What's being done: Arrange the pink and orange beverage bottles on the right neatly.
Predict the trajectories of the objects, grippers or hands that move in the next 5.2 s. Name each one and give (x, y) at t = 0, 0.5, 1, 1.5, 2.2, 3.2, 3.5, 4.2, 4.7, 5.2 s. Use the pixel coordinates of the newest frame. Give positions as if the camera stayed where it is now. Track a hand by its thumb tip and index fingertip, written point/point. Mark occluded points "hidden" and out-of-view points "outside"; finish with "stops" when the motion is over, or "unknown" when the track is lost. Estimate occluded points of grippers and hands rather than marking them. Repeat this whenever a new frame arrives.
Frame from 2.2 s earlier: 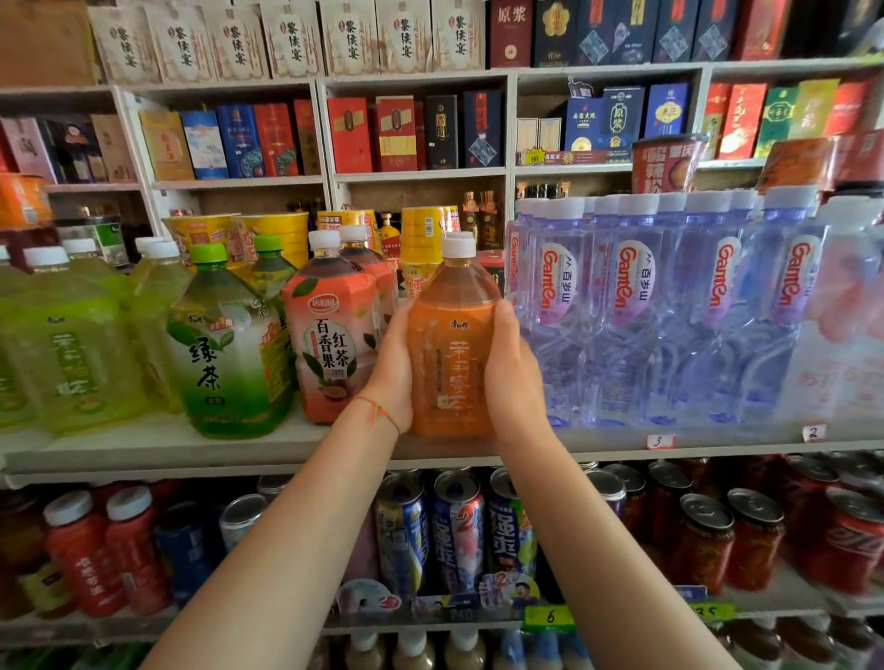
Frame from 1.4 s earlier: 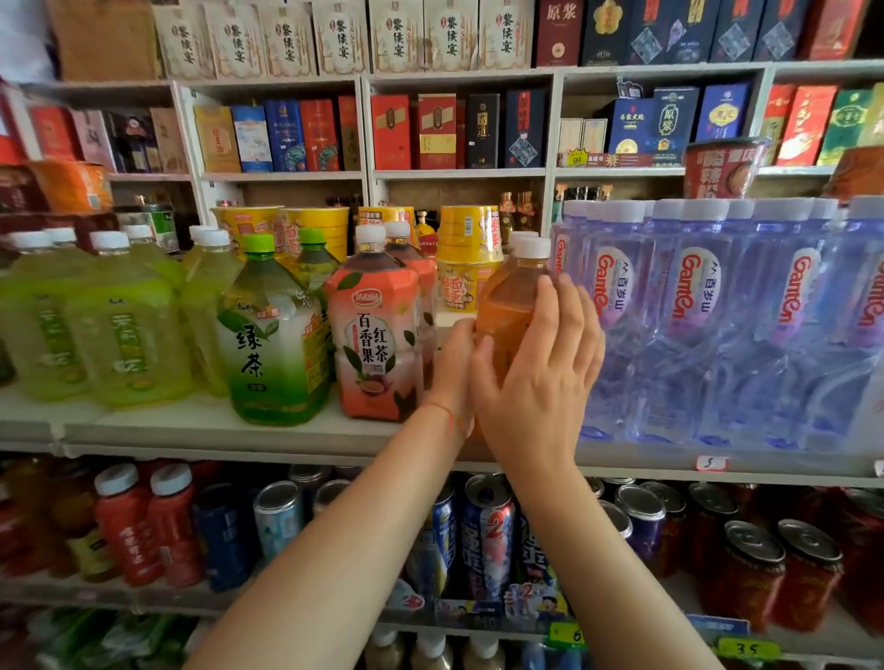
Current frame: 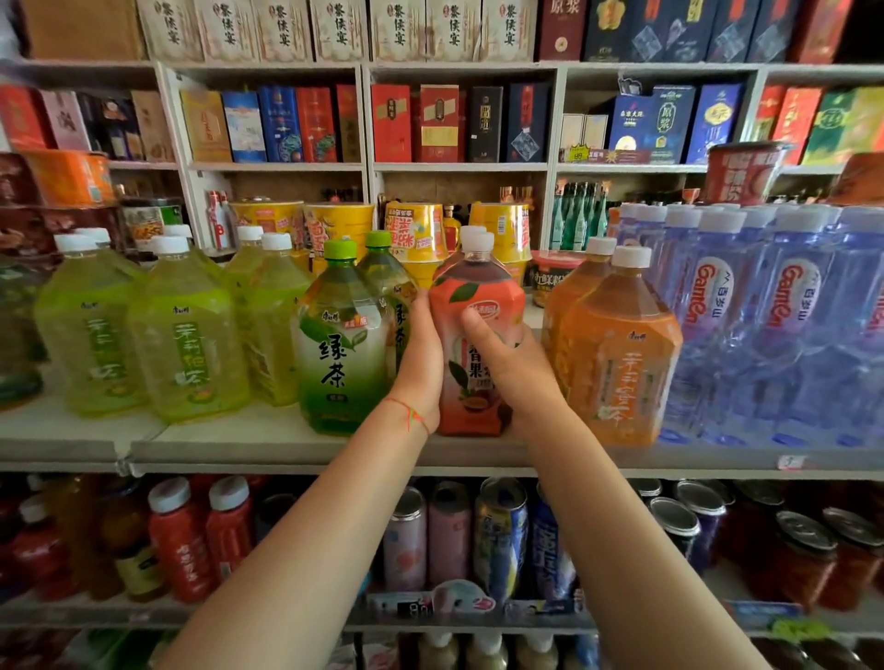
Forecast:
pink passion fruit tea bottle: (460, 265) (471, 270) (444, 279) stops
green tea bottle with green cap: (341, 345) (341, 345) (363, 343) (373, 341) (374, 342) (371, 348) (375, 354) stops
green tea bottle with green cap: (391, 293) (391, 293) (387, 273) hidden hidden (358, 279) stops
left hand: (426, 287)/(480, 298) (435, 308)/(457, 302) (294, 298)/(336, 301) (306, 297)/(365, 315) (310, 309)/(365, 320) (319, 301)/(370, 314) (232, 324)/(196, 280) (228, 340)/(182, 260) (211, 350)/(172, 267) (185, 341)/(159, 288)
right hand: (455, 308)/(467, 306) (471, 321)/(545, 282) (326, 339)/(391, 322) (412, 291)/(408, 313) (402, 291)/(403, 313) (386, 323)/(418, 282) (258, 353)/(283, 303) (246, 360)/(317, 283) (248, 356)/(316, 283) (221, 311)/(266, 298)

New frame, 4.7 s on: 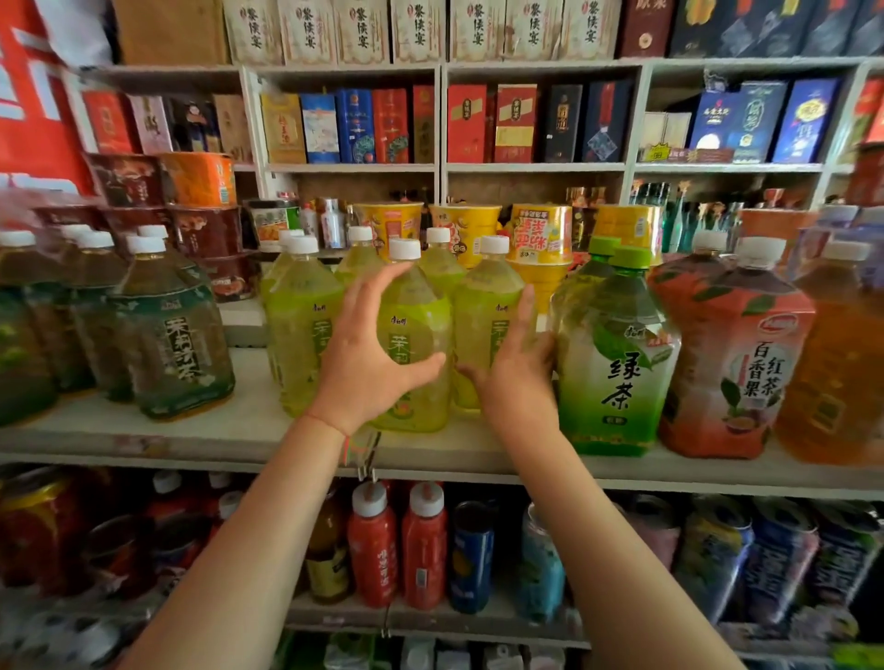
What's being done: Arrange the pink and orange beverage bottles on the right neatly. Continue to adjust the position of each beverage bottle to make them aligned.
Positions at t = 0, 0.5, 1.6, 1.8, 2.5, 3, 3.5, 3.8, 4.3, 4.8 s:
lime-yellow tea bottle: (407, 345) (405, 350) (499, 352) stops
lime-yellow tea bottle: (490, 329) (480, 323) (474, 300) (461, 294) stops
lime-yellow tea bottle: (308, 334) (308, 334) (308, 334) (308, 334) (262, 335) (258, 336) (274, 332) (275, 335) (312, 348) (387, 353)
lime-yellow tea bottle: (441, 273) (441, 273) (441, 273) (441, 273) (431, 308) (427, 307) (389, 316) (396, 319) (390, 322) (399, 285)
left hand: (442, 354)/(411, 270) (435, 345)/(383, 290) (436, 305)/(455, 309) (367, 301)/(333, 266) (307, 326)/(290, 282) (299, 319)/(283, 278) (318, 314)/(288, 262) (310, 312)/(254, 270) (325, 341)/(307, 296) (409, 346)/(380, 298)
right hand: (455, 359)/(540, 287) (467, 315)/(488, 302) (465, 327)/(506, 276) (388, 343)/(388, 313) (411, 271)/(426, 255) (409, 253)/(411, 239) (354, 254)/(373, 254) (358, 264)/(376, 251) (354, 224)/(345, 250) (358, 255)/(390, 235)

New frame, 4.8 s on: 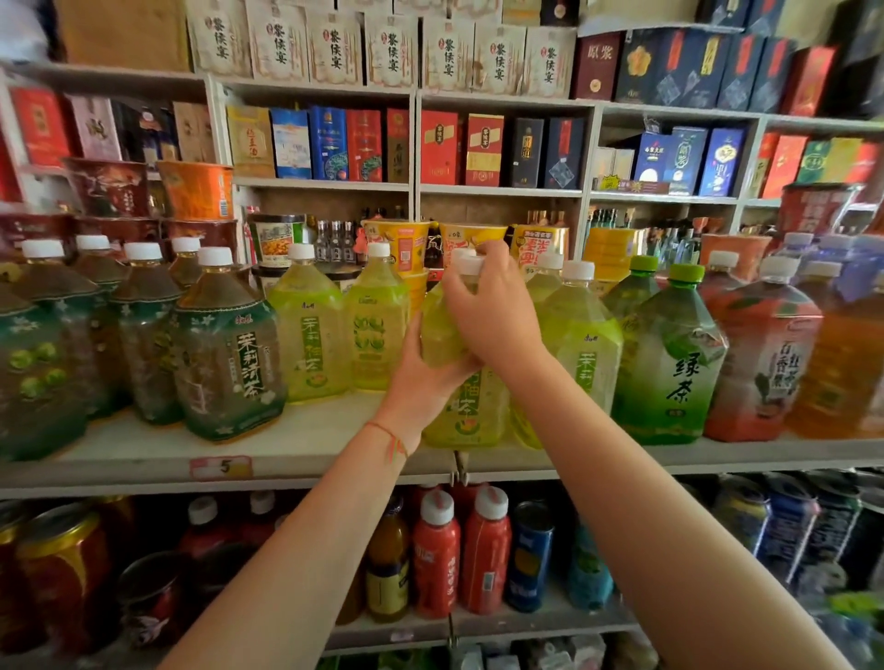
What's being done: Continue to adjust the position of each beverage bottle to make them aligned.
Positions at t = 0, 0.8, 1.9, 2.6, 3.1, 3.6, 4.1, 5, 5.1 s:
lime-yellow tea bottle: (466, 362) (487, 357) stops
lime-yellow tea bottle: (308, 329) (308, 323) (330, 340) (338, 355) (343, 360) (366, 361) (385, 352) stops
lime-yellow tea bottle: (377, 322) (375, 320) (391, 330) (401, 312) (394, 311) (349, 283) (353, 300) stops
dark green jasmine tea bottle: (228, 352) (228, 352) (228, 352) (228, 352) (228, 352) (228, 352) (228, 352) (266, 336) (272, 334)
dark green jasmine tea bottle: (146, 336) (146, 336) (146, 336) (146, 336) (146, 336) (146, 336) (146, 336) (165, 334) (170, 336)
left hand: (498, 353)/(443, 311) (329, 334)/(328, 313) (368, 323)/(307, 262) (366, 331)/(320, 284) (324, 298)/(334, 299) (325, 291)/(353, 306) (201, 322)/(191, 293) (195, 326)/(137, 263) (200, 327)/(131, 266)
right hand: (450, 269)/(470, 251) (368, 293)/(362, 279) (356, 223)/(368, 204) (365, 257)/(397, 262) (356, 270)/(370, 277) (380, 265)/(358, 291) (270, 316)/(266, 275) (209, 331)/(309, 297) (211, 329)/(306, 298)

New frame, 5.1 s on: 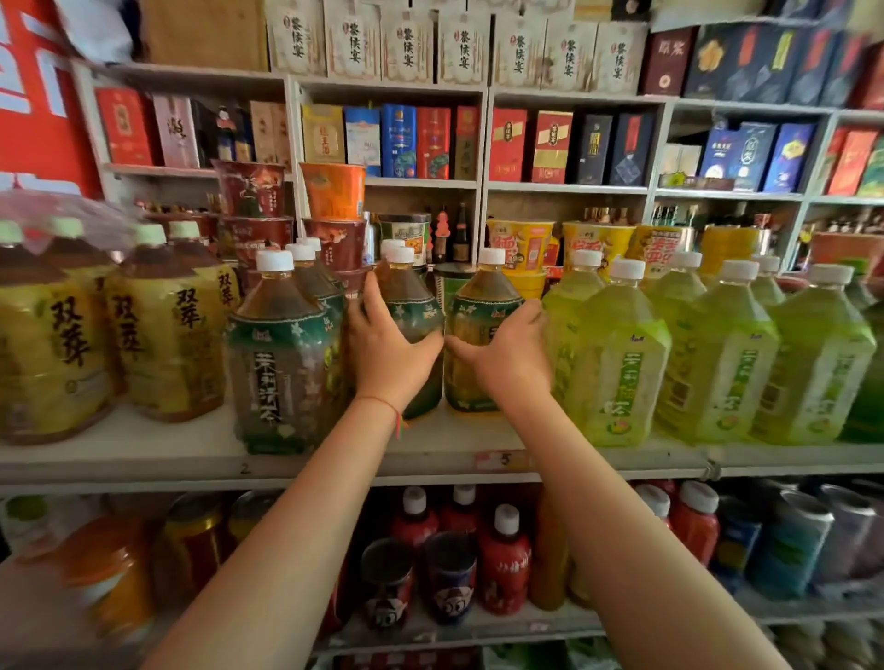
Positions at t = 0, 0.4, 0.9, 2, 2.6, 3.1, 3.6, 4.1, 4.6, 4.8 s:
dark green jasmine tea bottle: (488, 336) (484, 334) (489, 315) (470, 288) (464, 314) stops
dark green jasmine tea bottle: (406, 338) (415, 347) (440, 361) (496, 359) stops
dark green jasmine tea bottle: (397, 287) (397, 287) (397, 287) (397, 287) (397, 287) (397, 287) (385, 310) (400, 316) (391, 331) (391, 330)
dark green jasmine tea bottle: (282, 362) (282, 362) (282, 362) (282, 362) (282, 361) (211, 362) (172, 365) stops
dark green jasmine tea bottle: (319, 297) (319, 297) (319, 297) (319, 297) (319, 297) (309, 335) (240, 333) (261, 327) (255, 336) (266, 344)
left hand: (439, 330)/(374, 271) (451, 340)/(387, 271) (395, 292)/(403, 303) (446, 323)/(496, 334) (352, 334)/(258, 273) (254, 343)/(160, 281) (287, 347)/(289, 304) (308, 340)/(303, 318) (285, 303)/(264, 251) (273, 265)/(209, 206)
right hand: (447, 332)/(527, 302) (460, 325)/(528, 297) (487, 301)/(512, 290) (549, 308)/(506, 329) (409, 378)/(391, 342) (296, 365)/(352, 332) (348, 348)/(345, 325) (354, 322)/(384, 258) (343, 337)/(365, 267) (341, 336)/(367, 264)

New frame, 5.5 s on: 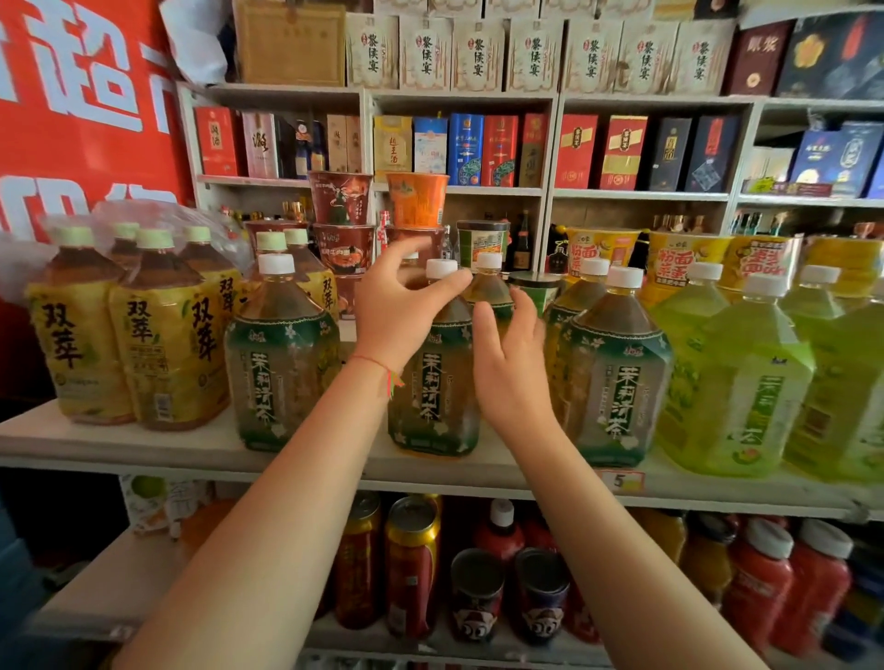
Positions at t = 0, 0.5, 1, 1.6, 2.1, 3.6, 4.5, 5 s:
dark green jasmine tea bottle: (489, 311) (418, 309) (349, 307) stops
dark green jasmine tea bottle: (282, 362) (282, 362) (282, 362) (282, 362) (264, 354) (305, 364) (386, 362) (386, 362)
dark green jasmine tea bottle: (435, 366) (483, 360) (498, 361) stops
dark green jasmine tea bottle: (414, 302) (414, 302) (414, 302) (409, 312) (421, 321) (404, 327) hidden hidden
yellow-label tea bottle: (256, 283) (256, 283) (256, 283) (256, 283) (256, 283) (256, 283) (256, 283) (259, 329)
left hand: (463, 268)/(435, 239) (471, 308)/(462, 306) (374, 308)/(377, 297) (306, 354)/(320, 310) (293, 349)/(294, 330) (337, 377)/(238, 315) (231, 345)/(179, 299) (178, 354)/(144, 283)
right hand: (482, 305)/(511, 280) (490, 364)/(520, 349) (466, 374)/(494, 315) (364, 358)/(407, 303) (364, 319)/(427, 278) (387, 323)/(428, 319) (271, 376)/(268, 335) (235, 326)/(309, 305)

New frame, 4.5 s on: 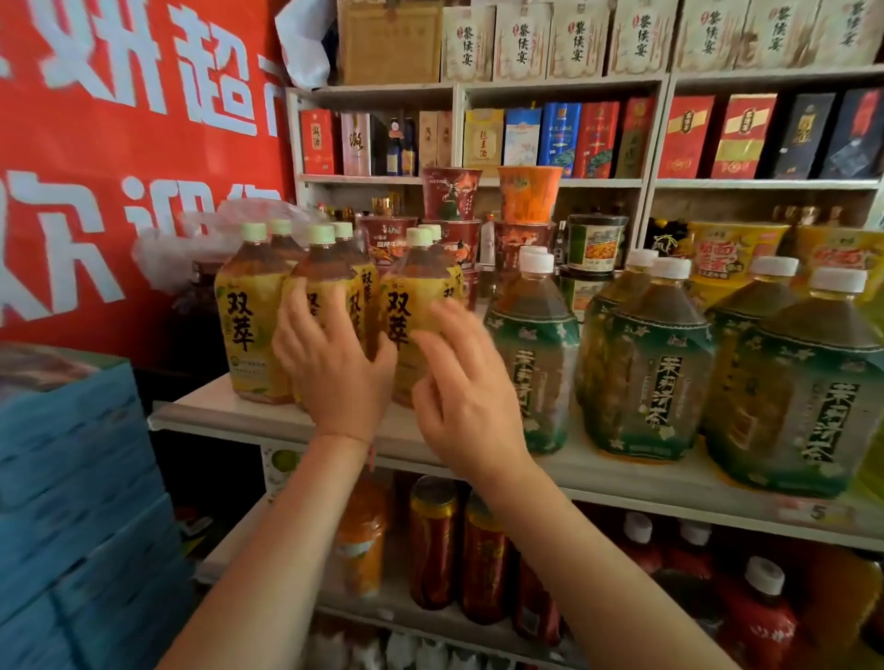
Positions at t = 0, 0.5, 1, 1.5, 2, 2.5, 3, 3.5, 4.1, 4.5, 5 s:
yellow-label tea bottle: (414, 315) (408, 322) (351, 340) (342, 341) (343, 340) (345, 338) (349, 338) (413, 338) (404, 338) (412, 342) (412, 342)
yellow-label tea bottle: (446, 276) (446, 276) (446, 276) (435, 286) (441, 281) (446, 305) (433, 317) hidden hidden hidden (368, 288)
yellow-label tea bottle: (325, 318) (325, 318) (325, 318) (325, 318) (325, 318) (325, 318) (325, 318) (325, 318) (325, 318) (328, 323) (343, 330)
left hand: (381, 336)/(340, 291) (328, 341)/(306, 275) (307, 307)/(309, 273) (342, 323)/(312, 275) (335, 320)/(313, 275) (333, 319)/(311, 274) (339, 353)/(307, 326) (410, 351)/(385, 322) (405, 332)/(405, 323) (264, 314)/(219, 272) (259, 315)/(195, 250)
right hand: (431, 369)/(426, 328) (379, 318)/(442, 299) (323, 338)/(377, 316) (410, 294)/(446, 270) (420, 288)/(461, 260) (416, 296)/(460, 254) (397, 302)/(443, 254) (459, 303)/(442, 320) (449, 309)/(444, 309) (273, 324)/(316, 266) (239, 337)/(340, 312)

